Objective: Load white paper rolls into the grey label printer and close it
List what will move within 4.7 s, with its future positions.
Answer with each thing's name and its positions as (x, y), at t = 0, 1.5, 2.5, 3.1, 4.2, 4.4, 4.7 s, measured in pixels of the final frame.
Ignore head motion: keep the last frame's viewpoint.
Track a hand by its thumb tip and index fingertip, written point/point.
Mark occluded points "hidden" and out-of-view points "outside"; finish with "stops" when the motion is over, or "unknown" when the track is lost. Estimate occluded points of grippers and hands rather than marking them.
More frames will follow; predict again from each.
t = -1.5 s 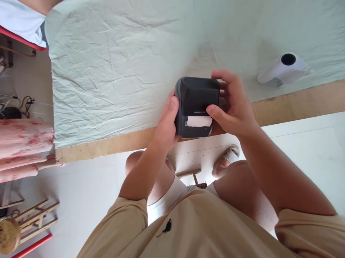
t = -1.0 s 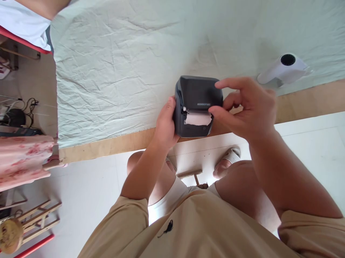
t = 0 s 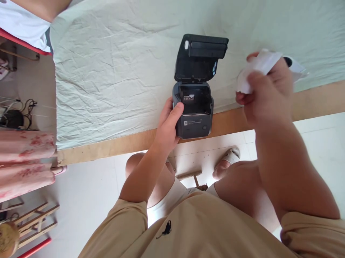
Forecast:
grey label printer: (193, 108) (196, 108) (197, 110) (196, 110) (200, 111) (202, 114) (202, 115)
white paper roll with narrow core: (259, 70) (231, 83) stops
white paper roll with wide black core: (290, 67) (255, 75) (199, 111) (199, 121) (204, 105) (203, 107) (204, 111)
left hand: (183, 96)/(187, 98) (185, 95)/(189, 97) (201, 128)/(185, 89) (195, 104)/(189, 94) (185, 99)/(195, 100) (193, 105)/(200, 105) (192, 103)/(198, 106)
right hand: (239, 76)/(240, 65) (224, 98)/(245, 50) (224, 96)/(235, 60) (199, 109)/(220, 110) (221, 92)/(234, 100) (209, 104)/(208, 104) (204, 116)/(208, 108)

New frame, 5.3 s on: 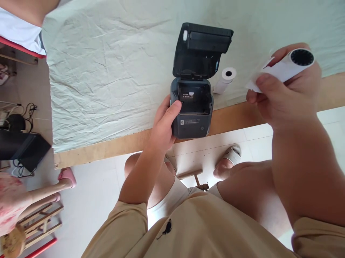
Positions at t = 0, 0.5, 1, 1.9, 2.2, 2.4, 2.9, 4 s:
white paper roll with narrow core: (224, 80) (224, 80) (225, 79) (200, 94) (193, 102) (189, 106) (194, 110) (193, 120)
white paper roll with wide black core: (283, 70) (260, 68) stops
left hand: (174, 97)/(185, 100) (176, 97)/(185, 98) (177, 100)/(186, 101) (182, 100)/(188, 97) (178, 98)/(186, 100) (184, 106)/(178, 87) (194, 115)/(176, 86) (160, 90)/(182, 97)
right hand: (249, 83)/(262, 66) (239, 84)/(260, 55) (214, 93)/(215, 64) (203, 96)/(194, 93) (204, 98)/(197, 107) (188, 117)/(194, 126) (229, 90)/(229, 58) (194, 109)/(196, 75)

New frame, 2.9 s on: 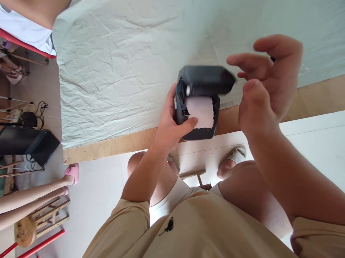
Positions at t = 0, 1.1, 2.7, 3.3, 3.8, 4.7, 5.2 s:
white paper roll with narrow core: (199, 109) (198, 119) hidden (229, 78) stops
white paper roll with wide black core: (272, 67) (272, 67) (272, 67) (272, 67) (272, 67) (205, 91) (196, 102)
left hand: (200, 114)/(181, 84) (166, 88)/(188, 95) (176, 90)/(183, 93) (176, 88)/(183, 94) (180, 90)/(187, 90) (181, 90)/(190, 87) (192, 103)/(180, 82)
right hand: (237, 88)/(239, 54) (199, 108)/(203, 73) unknown

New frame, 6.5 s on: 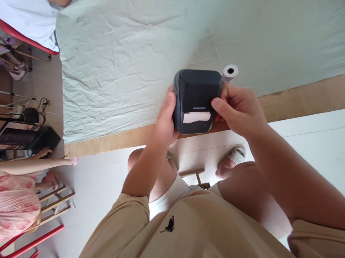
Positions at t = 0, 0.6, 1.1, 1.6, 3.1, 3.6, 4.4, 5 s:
white paper roll with narrow core: (228, 75) (228, 75) (228, 75) (228, 75) (237, 73) (204, 88) (200, 103) (198, 116)
white paper roll with wide black core: (197, 116) (195, 107) (200, 101) (302, 41) (265, 61) stops
left hand: (170, 84)/(191, 87) (167, 85)/(185, 94) (169, 83)/(193, 100) (180, 89)/(190, 92) (183, 90)/(189, 93) (186, 90)/(191, 94) (196, 108)/(183, 81) (198, 114)/(181, 80)
right hand: (202, 100)/(227, 109) (208, 102)/(238, 97) (208, 101)/(203, 96) (267, 36)/(256, 24) (221, 88)/(240, 47) (209, 91)/(204, 88) (217, 89)/(219, 98) (205, 100)/(208, 74)

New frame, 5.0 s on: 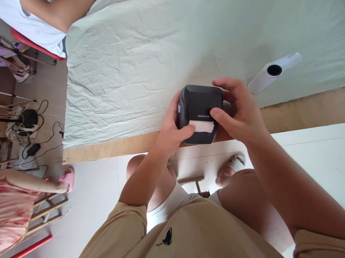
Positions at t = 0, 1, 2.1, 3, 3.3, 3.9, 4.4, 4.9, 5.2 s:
white paper roll with narrow core: (201, 125) (199, 125) (250, 81) (230, 93) stops
white paper roll with wide black core: (265, 78) (265, 78) hidden (264, 77) (260, 80) (265, 81) (269, 80) (220, 94) (204, 104)
left hand: (202, 125)/(185, 91) (178, 98)/(187, 108) (187, 98)/(193, 97) (186, 99)/(193, 100) (184, 98)/(192, 101) (184, 98)/(192, 100) (185, 100)/(193, 101) (191, 102)/(193, 100) (192, 103)/(194, 98)
right hand: (208, 111)/(211, 87) (207, 120)/(206, 88) (235, 97)/(231, 78) (252, 91)/(265, 64) (249, 95)/(255, 73) (252, 93)/(259, 68) (256, 94)/(263, 60) (222, 104)/(227, 83) (215, 104)/(208, 109)

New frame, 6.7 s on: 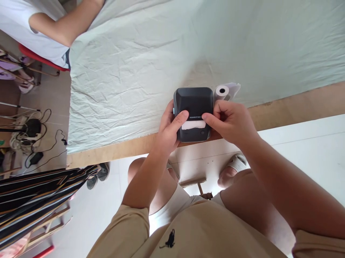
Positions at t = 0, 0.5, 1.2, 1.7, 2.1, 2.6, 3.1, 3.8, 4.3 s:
white paper roll with narrow core: (221, 94) (221, 94) (221, 94) (221, 94) (221, 94) (221, 94) (222, 93) (199, 101) (194, 107)
white paper roll with wide black core: (194, 124) (192, 122) (197, 108) (201, 111) (277, 70) (265, 74) stops
left hand: (187, 105)/(188, 100) (167, 96)/(185, 101) (171, 95)/(188, 105) (179, 101)/(190, 103) (174, 98)/(187, 102) (174, 97)/(188, 102) (177, 99)/(187, 103) (188, 105)/(189, 100) (181, 103)/(188, 98)
right hand: (200, 117)/(222, 122) (202, 117)/(219, 120) (214, 99)/(215, 104) (208, 113)/(202, 103) (262, 72)/(266, 71) (224, 96)/(224, 72) (220, 102)/(216, 84) (203, 107)/(193, 92) (200, 105)/(196, 112)

